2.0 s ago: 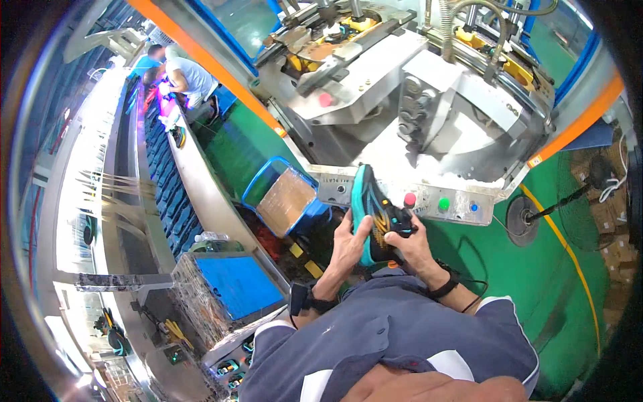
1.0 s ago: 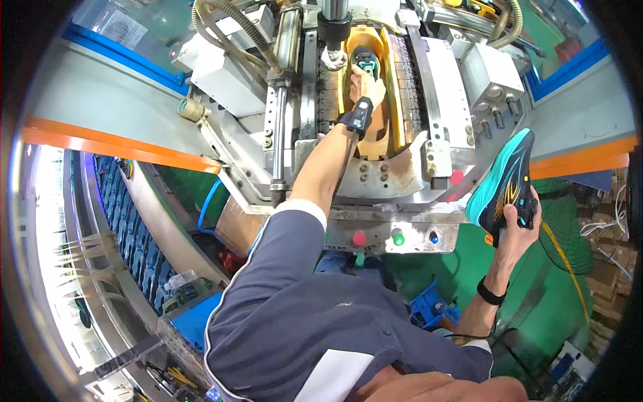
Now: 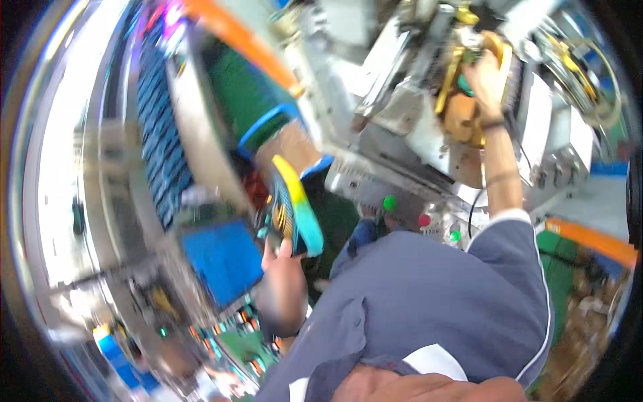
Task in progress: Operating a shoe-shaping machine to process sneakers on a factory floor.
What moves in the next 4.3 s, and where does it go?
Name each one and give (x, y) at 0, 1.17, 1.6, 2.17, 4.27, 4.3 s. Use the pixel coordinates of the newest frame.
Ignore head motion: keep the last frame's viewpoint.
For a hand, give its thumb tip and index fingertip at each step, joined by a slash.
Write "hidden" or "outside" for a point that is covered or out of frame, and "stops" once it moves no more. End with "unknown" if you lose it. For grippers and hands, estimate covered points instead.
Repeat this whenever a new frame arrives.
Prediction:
black sneaker with teal and yellow sole: (289, 209) (261, 344) (242, 343) hidden hidden hidden
left hand: (288, 245)/(280, 227) (267, 339)/(271, 336) (245, 339)/(251, 338) (218, 356)/(217, 354) (184, 297)/(178, 297) (185, 297)/(178, 298)
right hand: (468, 65)/(478, 53) (249, 198)/(249, 187) (178, 173)/(182, 154) (183, 170)/(196, 160) (188, 298)/(168, 283) (188, 299)/(169, 285)

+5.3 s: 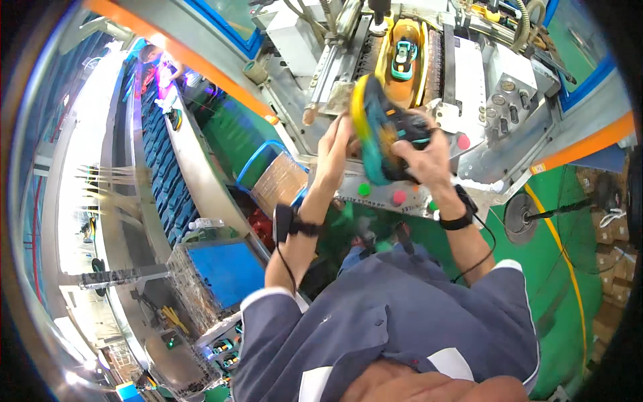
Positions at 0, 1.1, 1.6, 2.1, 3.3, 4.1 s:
black sneaker with teal and yellow sole: (387, 131) (409, 63) (400, 56) (400, 56) hidden hidden
black sneaker with teal and yellow sole: (404, 58) (296, 102) (271, 213) (292, 308) hidden hidden
left hand: (344, 122)/(348, 115) (300, 151)/(299, 142) (290, 235)/(288, 230) (305, 303)/(307, 301) outside (151, 378)/(154, 384)
right hand: (394, 147)/(406, 117) (409, 49)/(419, 47) (351, 126)/(347, 122) (347, 172)/(344, 169) (183, 230)/(187, 221) (179, 255)/(186, 249)

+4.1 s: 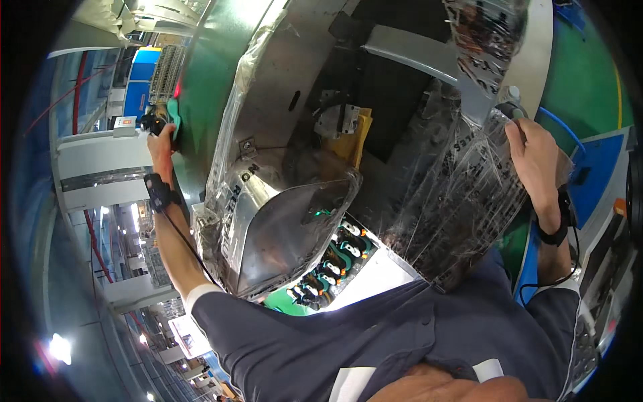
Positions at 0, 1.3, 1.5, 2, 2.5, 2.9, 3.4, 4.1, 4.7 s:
black sneaker with teal and yellow sole: (163, 119) (447, 243) (440, 229) (478, 273) hidden hidden hidden hidden hidden
black sneaker with teal and yellow sole: hidden hidden hidden hidden hidden hidden hidden (563, 302) (486, 317)
left hand: (173, 124)/(170, 129) (449, 242)/(429, 197) (442, 230)/(415, 193) (441, 260)/(450, 206) unknown
right hand: (510, 122)/(518, 130) (454, 244)/(436, 193) (459, 230)/(444, 190) (474, 294)/(518, 266) unknown

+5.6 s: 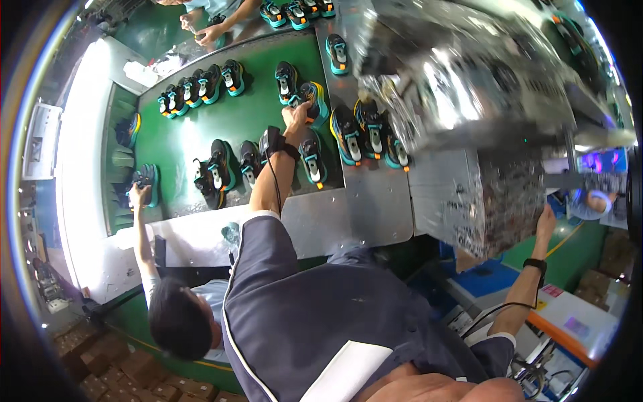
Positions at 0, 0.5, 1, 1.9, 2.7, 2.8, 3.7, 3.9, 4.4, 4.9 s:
black sneaker with teal and yellow sole: (311, 104) (312, 75) hidden hidden hidden hidden (306, 81) stops
black sneaker with teal and yellow sole: hidden hidden hidden (581, 53) hidden (613, 180) (535, 222) (536, 224) (535, 278) outside
left hand: (309, 102)/(303, 106) (319, 89)/(305, 77) unknown
right hand: (547, 202)/(547, 204) (547, 212)/(546, 217) (540, 205)/(537, 208) (533, 200)/(542, 197) (540, 200)/(559, 196) (543, 211)/(564, 204) (532, 218)/(549, 194) (539, 207)/(552, 195) (520, 279)/(536, 274) outside

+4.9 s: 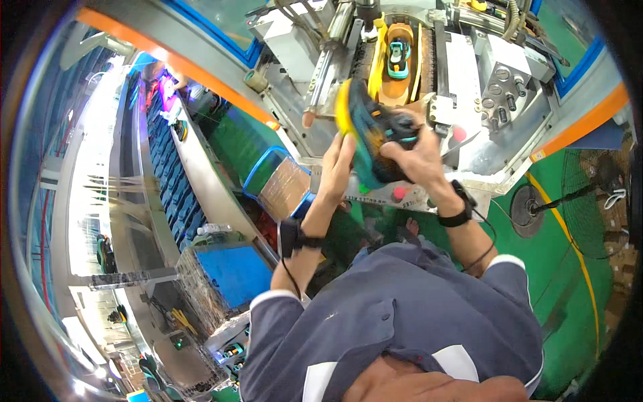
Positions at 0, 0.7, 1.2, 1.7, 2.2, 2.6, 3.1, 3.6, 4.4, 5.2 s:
black sneaker with teal and yellow sole: (377, 136) (487, 89) (401, 58) (387, 61) (387, 61) (387, 61) hidden hidden hidden hidden
black sneaker with teal and yellow sole: (399, 57) (392, 56) (305, 120) (283, 208) (294, 295) (297, 356) (298, 373) (302, 376) hidden hidden
black sneaker with teal and yellow sole: hidden hidden hidden hidden hidden hidden hidden hidden (154, 379) (194, 296)
left hand: (350, 137)/(356, 134) (396, 59)/(382, 54) (301, 149)/(297, 140) (295, 226)/(292, 221) (307, 293)/(309, 291) (302, 351)/(306, 352) (307, 362)/(313, 369) outside (153, 379)/(160, 385) (212, 310)/(182, 309)
right hand: (387, 146)/(395, 114) (495, 95)/(508, 83) (400, 49)/(413, 45) (351, 131)/(348, 125) (352, 169)/(348, 165) (301, 179)/(298, 170) (195, 228)/(191, 219) (191, 241)/(199, 232) (190, 256)/(197, 249) (203, 297)/(186, 289)

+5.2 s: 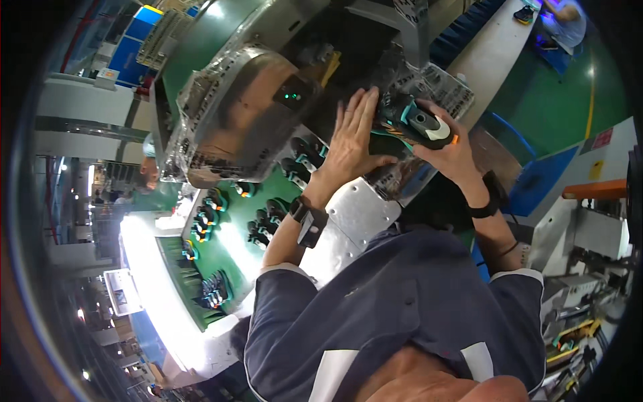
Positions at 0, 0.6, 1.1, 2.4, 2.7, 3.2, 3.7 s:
black sneaker with teal and yellow sole: hidden hidden (568, 368) (576, 354) (585, 331) (541, 300) (428, 292)
black sneaker with teal and yellow sole: (412, 121) (394, 120) (488, 183) (561, 362) (567, 326) (574, 329) (574, 329)
left hand: (388, 148)/(376, 92) (385, 135)/(361, 99) (450, 164)/(457, 145) (564, 334)/(567, 324) (559, 309)/(565, 284) (507, 284)/(508, 262) (417, 278)/(413, 269)
right hand: (417, 144)/(420, 103) (397, 127)/(397, 92) (479, 206)/(513, 181) (565, 367)/(561, 372) (577, 327)/(574, 333) (542, 307)/(546, 303) (518, 274)/(520, 270)

